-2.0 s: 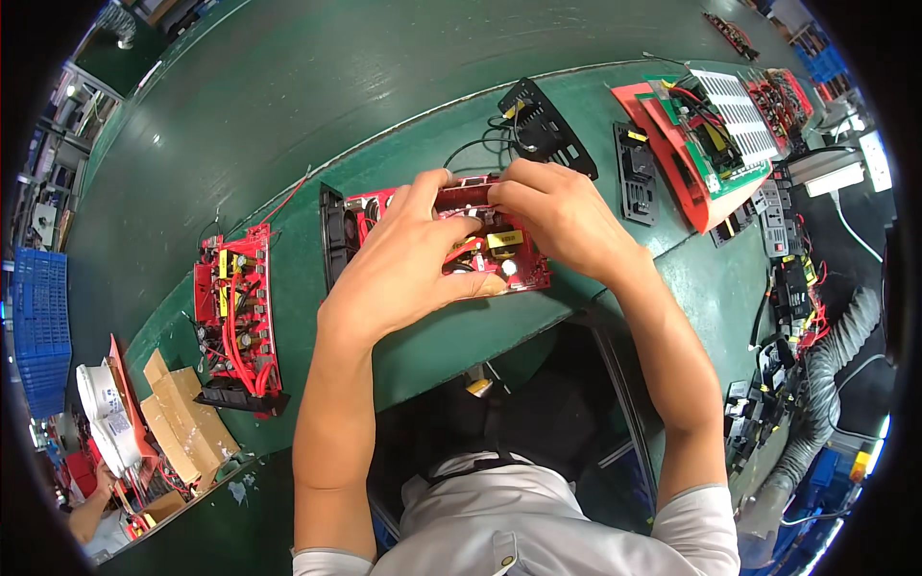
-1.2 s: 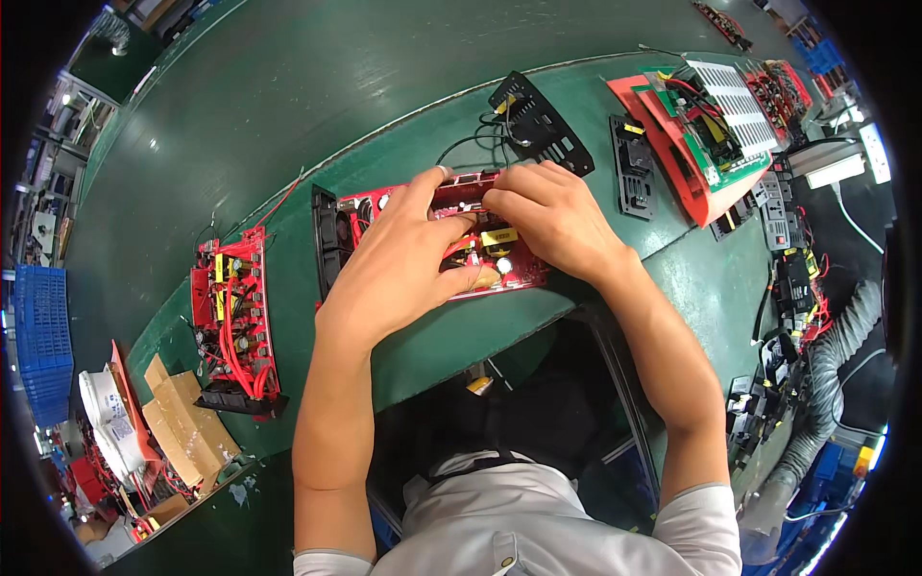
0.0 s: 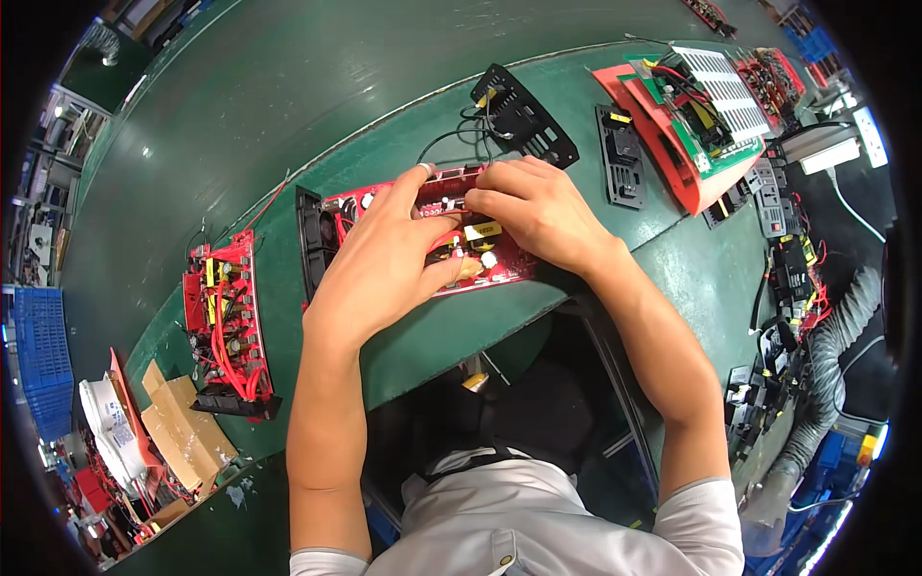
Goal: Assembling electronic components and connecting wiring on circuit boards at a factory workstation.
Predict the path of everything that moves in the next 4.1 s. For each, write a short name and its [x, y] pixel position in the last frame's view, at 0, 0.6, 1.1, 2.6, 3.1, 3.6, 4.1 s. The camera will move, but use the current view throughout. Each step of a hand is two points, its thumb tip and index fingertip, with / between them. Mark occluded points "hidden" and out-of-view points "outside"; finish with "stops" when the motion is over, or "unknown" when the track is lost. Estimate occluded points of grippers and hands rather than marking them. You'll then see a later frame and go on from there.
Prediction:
left hand: [464, 269]/[455, 217] [464, 252]/[454, 215] [406, 184]/[415, 129] [420, 174]/[425, 136] [438, 225]/[443, 191] [469, 278]/[452, 207] [468, 275]/[450, 221]
right hand: [495, 217]/[475, 200] [486, 213]/[469, 194] [481, 177]/[469, 152] [456, 181]/[446, 162] [475, 162]/[474, 158] [499, 200]/[494, 186] [494, 223]/[486, 207]

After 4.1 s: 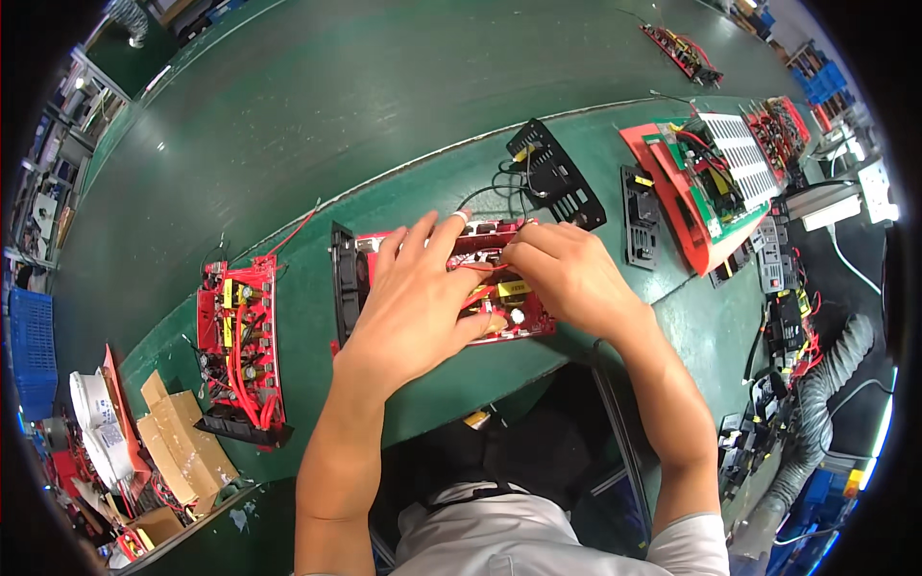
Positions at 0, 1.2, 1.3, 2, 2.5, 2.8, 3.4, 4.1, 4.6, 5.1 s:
red circuit board with black end plate: [451, 284] [451, 284] [451, 284] [451, 284] [451, 284] [451, 284] [451, 284] [451, 284] [451, 284] [438, 270]
left hand: [492, 323]/[478, 268] [490, 314]/[479, 272] [490, 314]/[478, 272] [486, 311]/[479, 270] [487, 311]/[478, 270] [487, 310]/[476, 270] [486, 311]/[477, 269] [488, 313]/[480, 272] [482, 310]/[478, 272] [363, 287]/[328, 220]
right hand: [521, 275]/[515, 259] [522, 268]/[512, 253] [522, 268]/[512, 254] [520, 268]/[514, 254] [522, 267]/[514, 253] [522, 267]/[513, 254] [523, 268]/[513, 254] [523, 266]/[511, 254] [513, 260]/[506, 249] [598, 277]/[595, 261]

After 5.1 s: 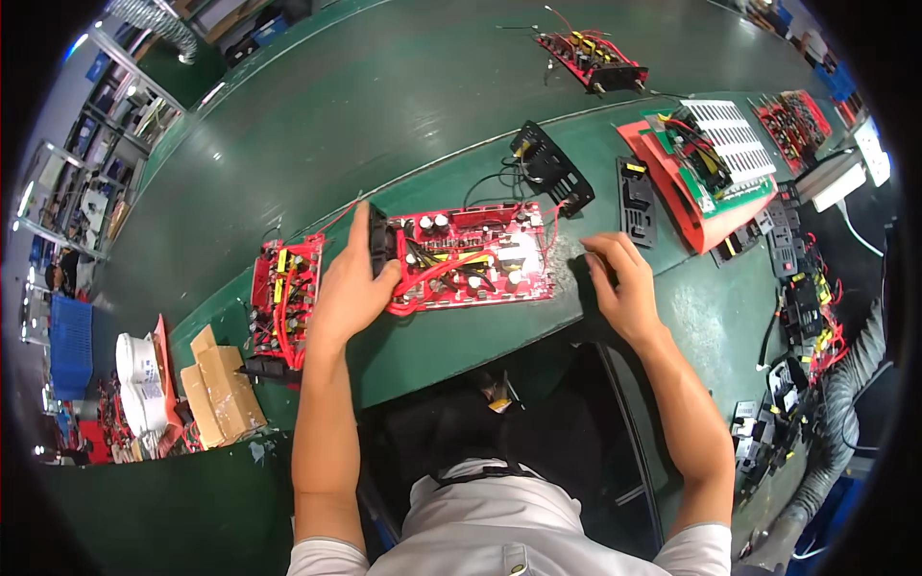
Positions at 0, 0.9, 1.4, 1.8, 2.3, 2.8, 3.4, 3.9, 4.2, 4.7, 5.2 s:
red circuit board with black end plate: [461, 259] [269, 209] stops
black plastic socket panel: [552, 168] [417, 68] [323, 131] stops
red circuit board with black end plate: [592, 62] [592, 62] [555, 63] [492, 82] [493, 181] [490, 254] [466, 258] stops
black plastic socket panel: [635, 200] [633, 205] [639, 207] [648, 203] [654, 190] [644, 194] [634, 207] [577, 183] [565, 188] [562, 186] [556, 191]
left hand: [392, 262]/[366, 209] [376, 89]/[364, 71] [591, 88]/[584, 76] [510, 101]/[509, 91] [367, 211]/[375, 198] [385, 252]/[405, 227] [540, 198]/[550, 190] [529, 184]/[534, 171] [523, 186]/[535, 176] [523, 187]/[530, 177] [485, 161]/[481, 131]
right hand: [593, 255]/[587, 239] [608, 233]/[655, 198] [645, 240]/[665, 198] [657, 220]/[675, 194] [645, 204]/[654, 197] [636, 211]/[649, 197] [625, 226]/[637, 195] [572, 193]/[574, 163] [554, 205]/[562, 164] [546, 213]/[561, 164] [563, 226]/[563, 168]

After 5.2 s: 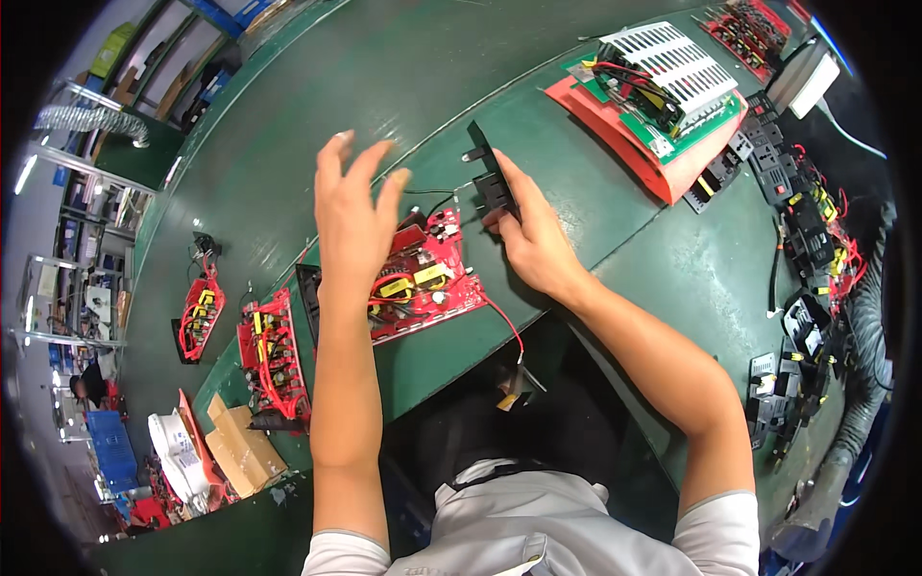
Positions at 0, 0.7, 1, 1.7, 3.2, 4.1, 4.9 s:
black plastic socket panel: [493, 180] [490, 180] [485, 184] [488, 185] [492, 181] [512, 181] [582, 144]
left hand: [405, 176]/[393, 146] [422, 166]/[428, 164] [442, 173]/[444, 167] [441, 175]/[442, 159] [438, 201]/[440, 187] [478, 221]/[478, 212] [501, 212]/[498, 208]
right hand: [511, 215]/[493, 154] [501, 210]/[484, 155] [497, 214]/[480, 159] [500, 220]/[481, 155] [496, 208]/[484, 169] [509, 211]/[499, 172] [589, 189]/[589, 164]

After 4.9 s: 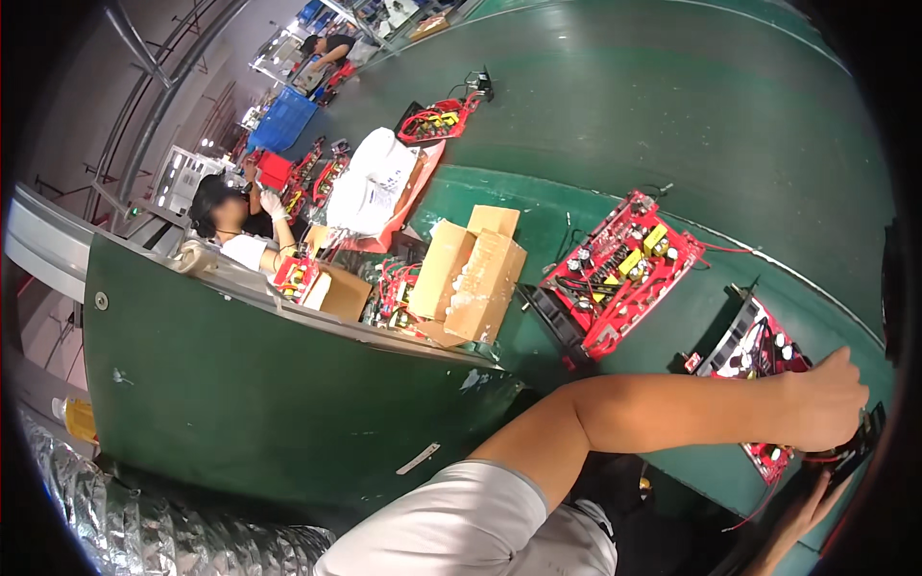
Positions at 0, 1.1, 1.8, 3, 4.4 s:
black plastic socket panel: [857, 446] [838, 440] [835, 445] [834, 441] [846, 429]
left hand: [820, 434]/[821, 427] [849, 388]/[848, 386] [840, 389]/[848, 383] [839, 386]/[849, 384] [801, 444]/[824, 424]
right hand: [829, 473]/[843, 457] [818, 448]/[847, 415] [808, 446]/[862, 408] [810, 449]/[861, 409] [785, 482]/[820, 478]

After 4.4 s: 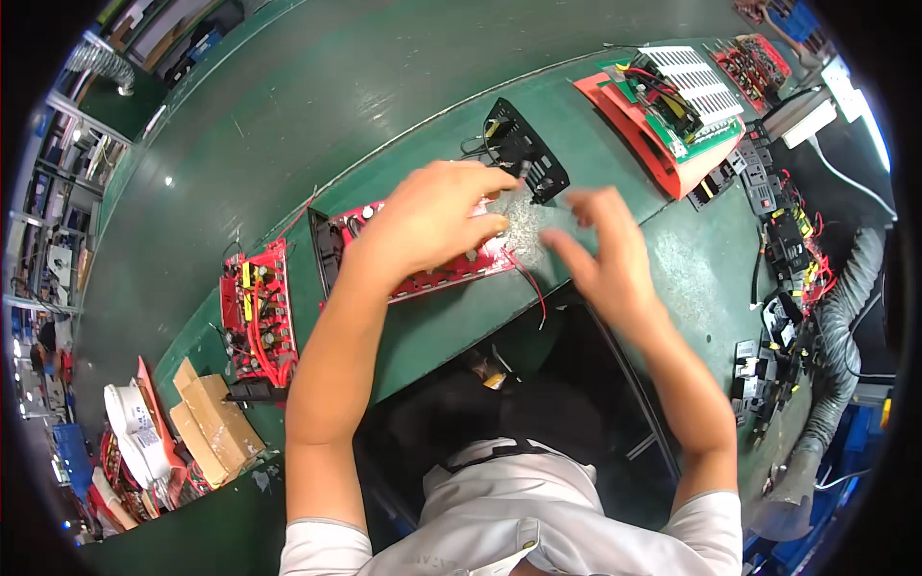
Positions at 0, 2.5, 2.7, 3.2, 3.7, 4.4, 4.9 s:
black plastic socket panel: [526, 150] [565, 157] [552, 165] [528, 157] [524, 146] stops
left hand: [500, 213]/[505, 177] [547, 188]/[547, 187] [546, 197]/[546, 190] [512, 199]/[522, 183] [507, 199]/[510, 187] [516, 186]/[520, 140] [521, 191]/[529, 169]
right hand: [544, 239]/[567, 194] [588, 179]/[581, 159] [579, 182]/[574, 162] [544, 195]/[543, 165] [538, 198]/[543, 159] [547, 178]/[550, 163] [538, 185]/[540, 181]

